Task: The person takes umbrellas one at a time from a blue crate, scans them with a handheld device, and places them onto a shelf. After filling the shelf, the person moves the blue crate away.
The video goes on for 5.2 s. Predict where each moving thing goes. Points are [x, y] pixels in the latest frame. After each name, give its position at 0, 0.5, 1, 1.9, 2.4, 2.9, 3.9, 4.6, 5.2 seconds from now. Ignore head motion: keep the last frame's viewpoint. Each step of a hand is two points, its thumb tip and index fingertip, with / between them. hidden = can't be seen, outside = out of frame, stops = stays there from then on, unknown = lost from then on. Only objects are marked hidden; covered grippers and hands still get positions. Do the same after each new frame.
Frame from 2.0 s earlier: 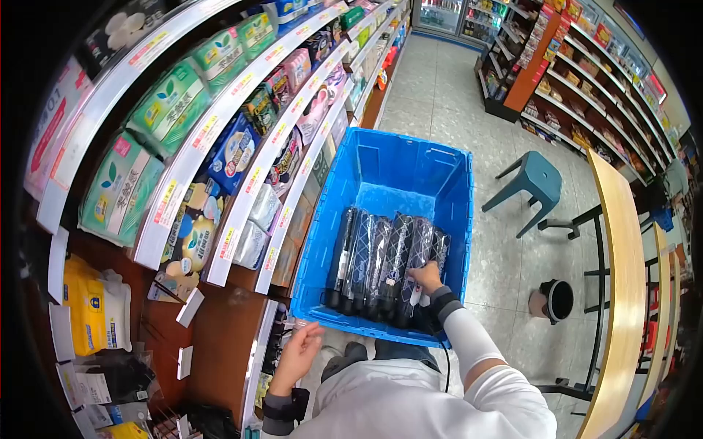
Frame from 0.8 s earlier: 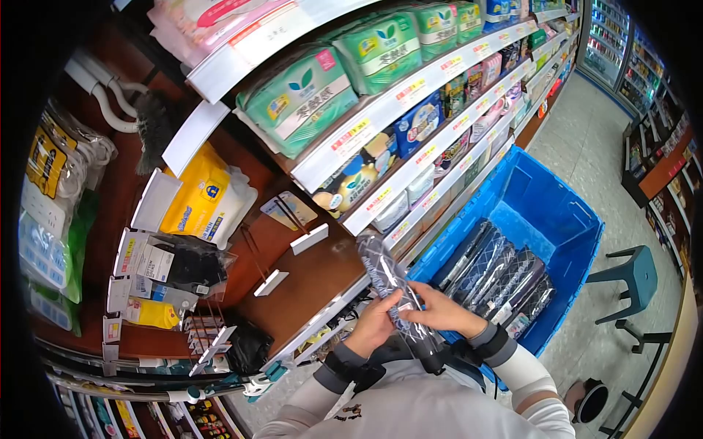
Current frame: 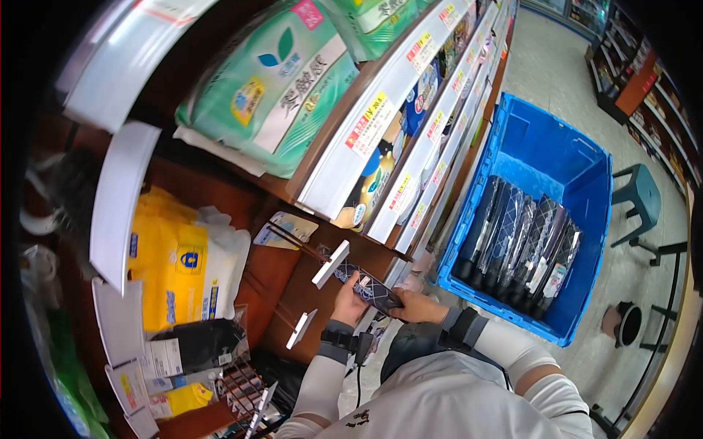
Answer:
dark plaid folded umbrella: [368, 289] [373, 264] [371, 255] [378, 250] [378, 257] [371, 253] stops
black plaid umbrella with colorful label: [558, 267] [558, 267] [558, 267] [558, 267] [558, 267] [568, 255] [563, 257] [538, 252] [440, 299]
left hand: [357, 272]/[363, 273] [349, 251]/[352, 252] [340, 241]/[342, 245] [349, 250]/[347, 248] [361, 254]/[361, 253] [368, 267]/[365, 267] [407, 293]/[399, 285] [520, 271]/[512, 251] [427, 302]/[437, 299]
right hand: [391, 314]/[393, 293] [390, 287]/[396, 273] [384, 279]/[390, 267] [390, 280]/[402, 262] [460, 294]/[457, 275] [559, 261]/[572, 258] [561, 266]/[576, 257] [542, 262]/[541, 241] [442, 310]/[438, 285]

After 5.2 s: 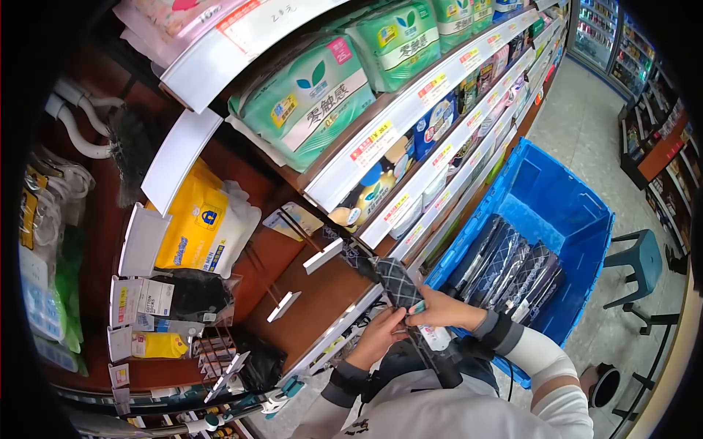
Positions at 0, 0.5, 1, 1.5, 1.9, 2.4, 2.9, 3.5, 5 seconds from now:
black plaid umbrella with colorful label: [413, 311] [350, 300] [342, 280] [344, 269] [344, 269] [344, 270] [344, 268] [339, 265] [339, 265]
black plaid folded umbrella: [527, 274] [527, 274] [527, 274] [527, 274] [527, 274] [527, 274] [527, 274] [521, 284] [417, 319]
left hand: [399, 310]/[410, 310] [344, 294]/[350, 292] [332, 269]/[334, 268] [329, 255]/[333, 257] [328, 253]/[330, 256] [338, 256]/[336, 256] [328, 265]/[329, 266] [348, 278]/[347, 282] [417, 328]/[427, 328]
right hand: [411, 320]/[415, 298] [361, 317]/[368, 292] [366, 313]/[372, 300] [368, 299]/[375, 288] [371, 302]/[378, 293] [374, 305]/[380, 298] [382, 302]/[383, 288] [503, 293]/[527, 297] [442, 362]/[449, 332]

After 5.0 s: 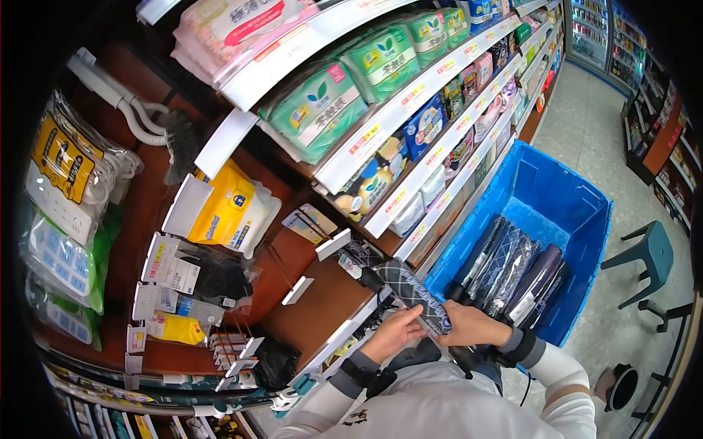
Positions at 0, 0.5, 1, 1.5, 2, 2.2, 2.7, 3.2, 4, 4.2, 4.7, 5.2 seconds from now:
black plaid folded umbrella: [417, 301] [328, 298] [334, 285] [335, 276] stops
navy plaid folded umbrella: [513, 274] [513, 274] [513, 274] [513, 274] [513, 274] [513, 274] [513, 274] [513, 274] [516, 271] [516, 273] [517, 271] [495, 277]
left hand: [416, 307]/[427, 310] [337, 299]/[341, 297] [337, 279]/[338, 276] [337, 271]/[338, 270] [335, 270]/[335, 269] [335, 269]/[335, 268] [335, 272]/[336, 273] [344, 297]/[342, 301] [356, 323]/[355, 320] [368, 314]/[366, 309] [428, 290]/[426, 277] [482, 279]/[487, 281]
right hand: [441, 340]/[448, 313] [351, 332]/[358, 303] [361, 323]/[370, 312] [363, 316]/[372, 301] [367, 315]/[375, 305] [371, 317]/[379, 307] [394, 311]/[401, 300] [507, 283]/[513, 281] [499, 282]/[518, 286] [501, 283]/[519, 286] [510, 277]/[511, 283] [501, 293]/[496, 285]

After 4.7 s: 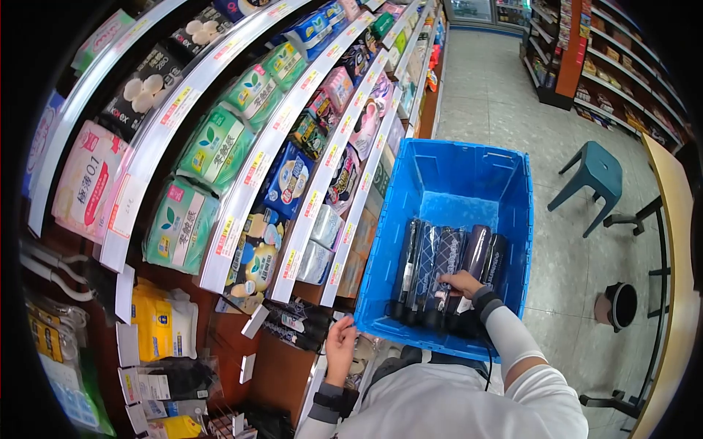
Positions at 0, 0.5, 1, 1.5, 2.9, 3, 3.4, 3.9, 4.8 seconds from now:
navy plaid folded umbrella: [445, 270] [410, 299] [335, 340] [306, 334] [306, 331] [302, 327] [295, 325] [284, 331] [288, 330]
blue plaid folded umbrella: [425, 269] [425, 269] [425, 269] [425, 269] [425, 269] [425, 269] [425, 269] [427, 264] [442, 262]
left hand: [353, 330]/[348, 318] [389, 310]/[400, 306] [321, 342]/[333, 341] [290, 326]/[292, 323] [289, 312]/[286, 314] [288, 310]/[286, 313] [294, 316]/[291, 313] [305, 328]/[306, 327] [323, 335]/[312, 326]
right hand: [438, 279]/[444, 283] [413, 316]/[410, 307] [326, 354]/[337, 340] [317, 348]/[320, 332] [313, 331]/[317, 315] [316, 334]/[319, 319] [393, 293]/[401, 286] [416, 290]/[439, 282] [439, 263]/[438, 269]

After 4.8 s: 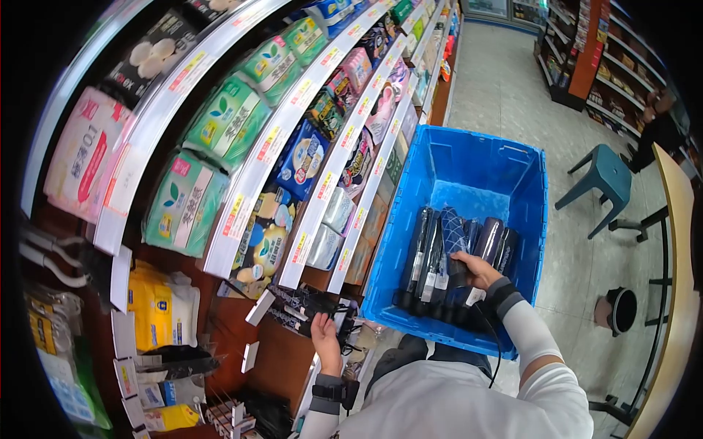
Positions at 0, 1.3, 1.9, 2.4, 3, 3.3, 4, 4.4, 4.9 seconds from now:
blue plaid folded umbrella: [456, 252] [289, 334] [289, 315] [285, 302] [290, 300] [292, 299] stops
plain black umbrella with white label: [505, 252] [505, 252] [505, 252] [505, 252] [505, 252] [505, 252] [505, 252] [500, 270] [500, 270]
left hand: [331, 323]/[319, 313] [296, 335]/[301, 332] [281, 316]/[282, 315] [282, 311]/[282, 310] [281, 311]/[283, 311] [285, 317]/[284, 316] [288, 316]/[291, 316] [293, 320]/[296, 321] [305, 325]/[309, 326]
right hand: [453, 254]/[451, 260] [309, 354]/[308, 331] [304, 318]/[306, 297] [306, 313]/[309, 296] [308, 310]/[312, 295] [309, 310]/[314, 295] [378, 279]/[381, 269] [490, 282]/[507, 285] [482, 287]/[500, 288]

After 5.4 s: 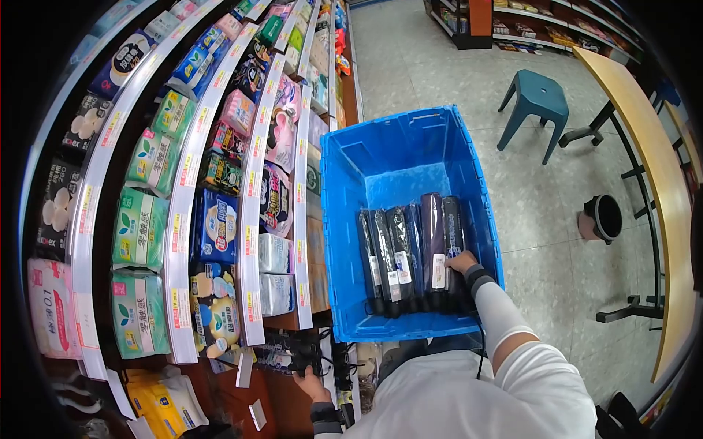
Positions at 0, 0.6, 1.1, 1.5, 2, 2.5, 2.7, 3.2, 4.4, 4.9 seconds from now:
plain black umbrella with white label: [454, 241] [444, 256] [357, 363] [361, 404] [356, 424] outside outside outside stops
left hand: [310, 366]/[301, 363] [326, 372]/[321, 363] [343, 393]/[349, 378] [351, 398]/[364, 391] [345, 419]/[350, 413] outside/[319, 435] outside/[307, 437] outside/[304, 433] outside/[300, 438] outside/[300, 437]
right hand: [444, 264]/[456, 261] [444, 252]/[444, 258] [370, 388]/[372, 372] [380, 424]/[377, 408] [419, 436]/[405, 413] outside/[378, 434] outside/[359, 434] outside outside outside

